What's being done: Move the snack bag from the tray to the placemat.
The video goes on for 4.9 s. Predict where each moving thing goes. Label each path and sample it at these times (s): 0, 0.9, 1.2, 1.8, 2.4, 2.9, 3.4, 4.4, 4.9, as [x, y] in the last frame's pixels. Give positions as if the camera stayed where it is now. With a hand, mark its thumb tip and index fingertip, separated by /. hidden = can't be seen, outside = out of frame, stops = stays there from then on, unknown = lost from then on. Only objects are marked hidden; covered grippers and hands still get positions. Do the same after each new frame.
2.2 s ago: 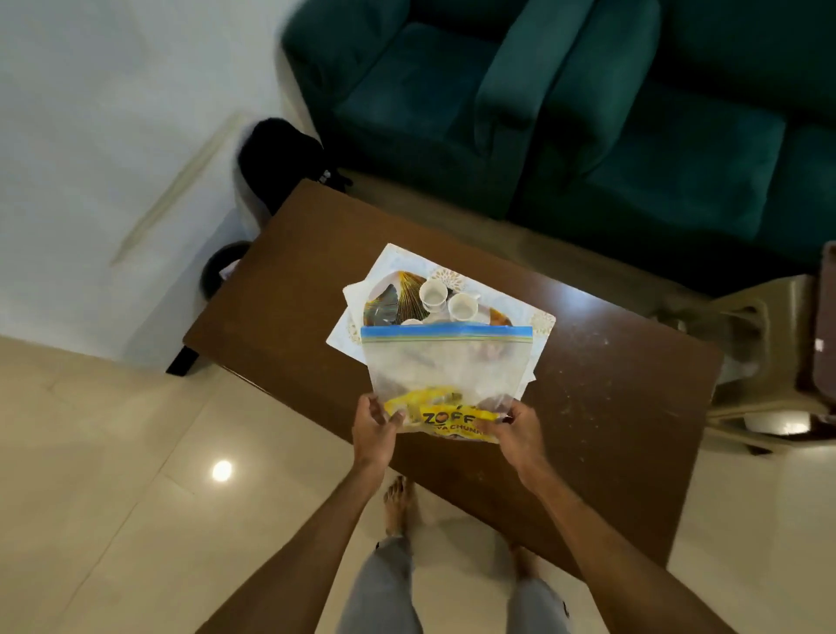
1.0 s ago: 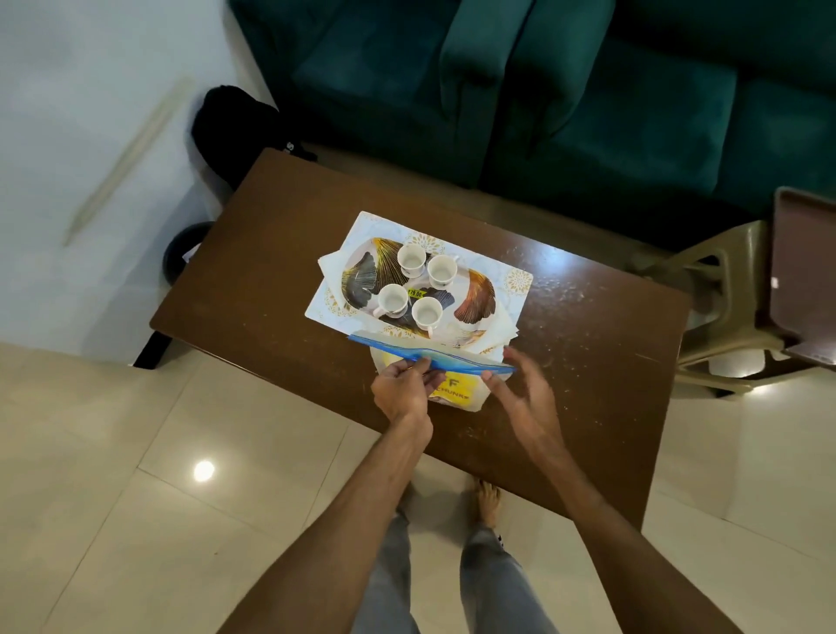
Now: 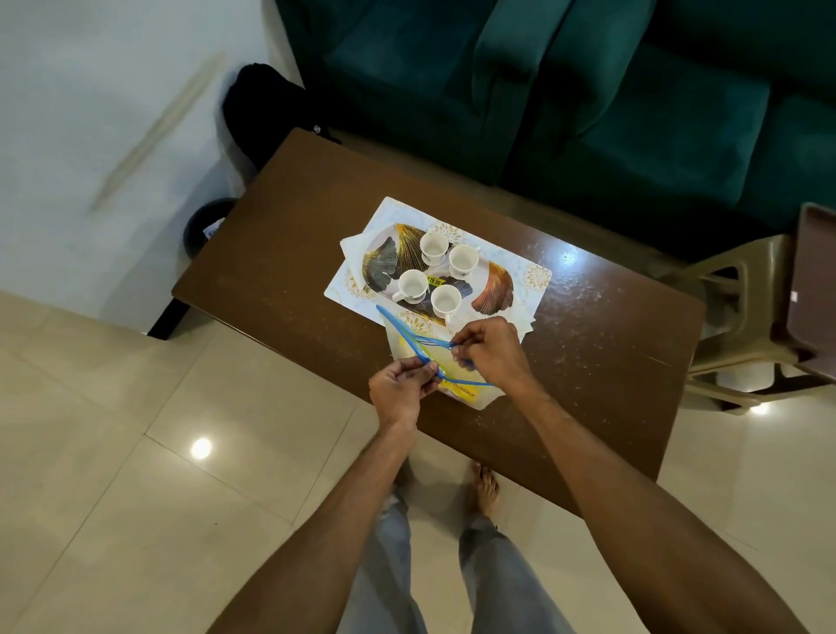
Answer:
clear zip bag with blue seal: [438, 362] [443, 373] [441, 374] [431, 363] [434, 357] [437, 353] [441, 347] [467, 357] [474, 347]
yellow Zoff soya chunks packet: [457, 387] [447, 383] [444, 381] [427, 364] [432, 368] [435, 362] [434, 358] [501, 296] [547, 318]
yellow Zoff soya chunks packet: hidden hidden hidden [429, 344] [438, 347] [443, 344] [451, 347] [465, 353] [467, 347]
left hand: [437, 368]/[429, 365] [413, 341]/[408, 332] [405, 339]/[407, 350] [385, 338]/[371, 327] [397, 365]/[387, 339] [414, 379]/[413, 341] [402, 365]/[403, 346] [427, 349]/[434, 348] [428, 350]/[428, 339]
right hand: [463, 353]/[457, 351] [425, 336]/[422, 331] [415, 335]/[417, 320] [466, 337]/[467, 335] [479, 374]/[478, 353] [475, 352]/[474, 306] [434, 372]/[441, 354] [513, 295]/[509, 288] [555, 323]/[547, 317]

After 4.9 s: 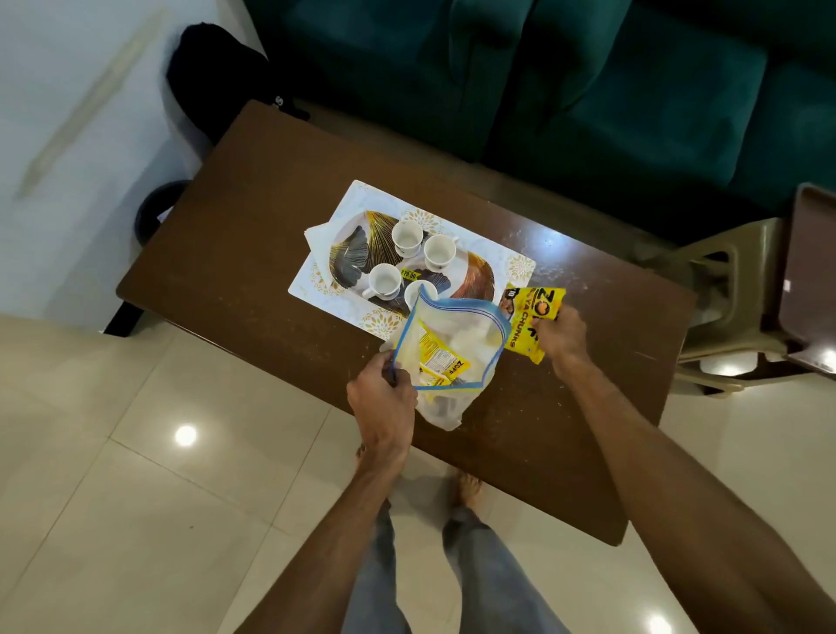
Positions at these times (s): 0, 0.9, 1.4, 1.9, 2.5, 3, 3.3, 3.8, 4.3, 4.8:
clear zip bag with blue seal: [448, 358] [451, 361] [443, 371] [440, 365] [457, 409] [428, 416] [424, 399] [399, 412] [246, 352] outside
yellow Zoff soya chunks packet: [529, 320] [517, 360] stops
yellow Zoff soya chunks packet: [440, 359] [430, 359] [433, 368] [443, 353] [453, 373] [506, 356] [493, 367] [472, 381] stops
left hand: [397, 363]/[397, 350] [410, 361]/[408, 362] [408, 370]/[401, 371] [408, 354]/[398, 364] [400, 368]/[400, 380] [373, 388]/[367, 393] [369, 384]/[364, 391] [387, 367]/[387, 364] [210, 437]/[201, 364] outside
right hand: [538, 324]/[529, 318] [437, 354]/[435, 342] [427, 368]/[434, 346] [443, 354]/[452, 328] [465, 355]/[460, 333] [521, 346]/[517, 334] [507, 368]/[515, 352] [428, 393]/[409, 329] [314, 295]/[314, 291] [27, 224]/[23, 206]

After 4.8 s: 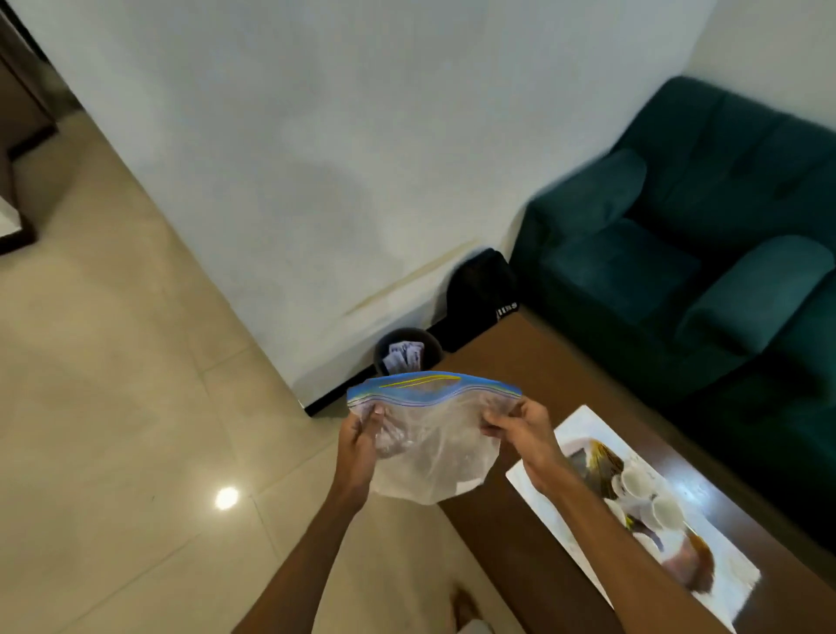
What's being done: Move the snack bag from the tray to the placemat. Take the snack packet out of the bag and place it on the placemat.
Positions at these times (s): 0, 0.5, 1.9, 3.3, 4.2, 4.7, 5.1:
clear zip bag with blue seal: [431, 434] [380, 317] [401, 356] [409, 355] stops
left hand: [381, 409]/[394, 407] [376, 293]/[379, 289] [398, 364]/[405, 352] [550, 492]/[564, 460] outside outside [725, 623]/[737, 617]
right hand: [486, 418]/[487, 406] [397, 320]/[404, 303] [402, 355]/[408, 359] [625, 549]/[651, 523] outside outside outside/[758, 633]

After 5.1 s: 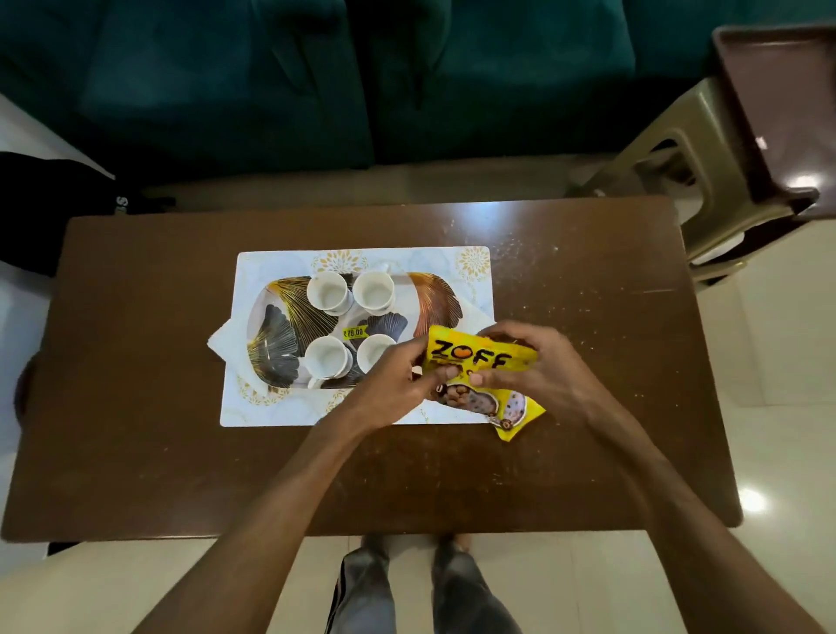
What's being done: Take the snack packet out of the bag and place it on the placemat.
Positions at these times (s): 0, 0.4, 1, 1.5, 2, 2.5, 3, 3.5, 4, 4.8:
yellow Zoff soya chunks packet: [515, 408] [515, 408] [515, 408] [515, 408] [515, 408] [520, 388] [485, 383] [250, 334] [224, 334] [233, 331]
yellow Zoff soya chunks packet: [473, 371] [460, 333] [446, 317] stops
left hand: [453, 365]/[460, 345] [442, 344]/[431, 311] [402, 318]/[414, 308] [439, 352]/[433, 309] [440, 356]/[441, 323] [497, 412]/[491, 376] [482, 393]/[464, 336] [259, 348]/[253, 334] [244, 348]/[241, 353] [234, 353]/[215, 356]
right hand: [471, 377]/[475, 347] [478, 329]/[482, 321] [463, 320]/[465, 310] [461, 339]/[457, 278] [474, 340]/[472, 301] [517, 400]/[543, 383] [499, 376]/[497, 367] [301, 375]/[309, 331] [266, 347]/[272, 302] [268, 359]/[263, 305]

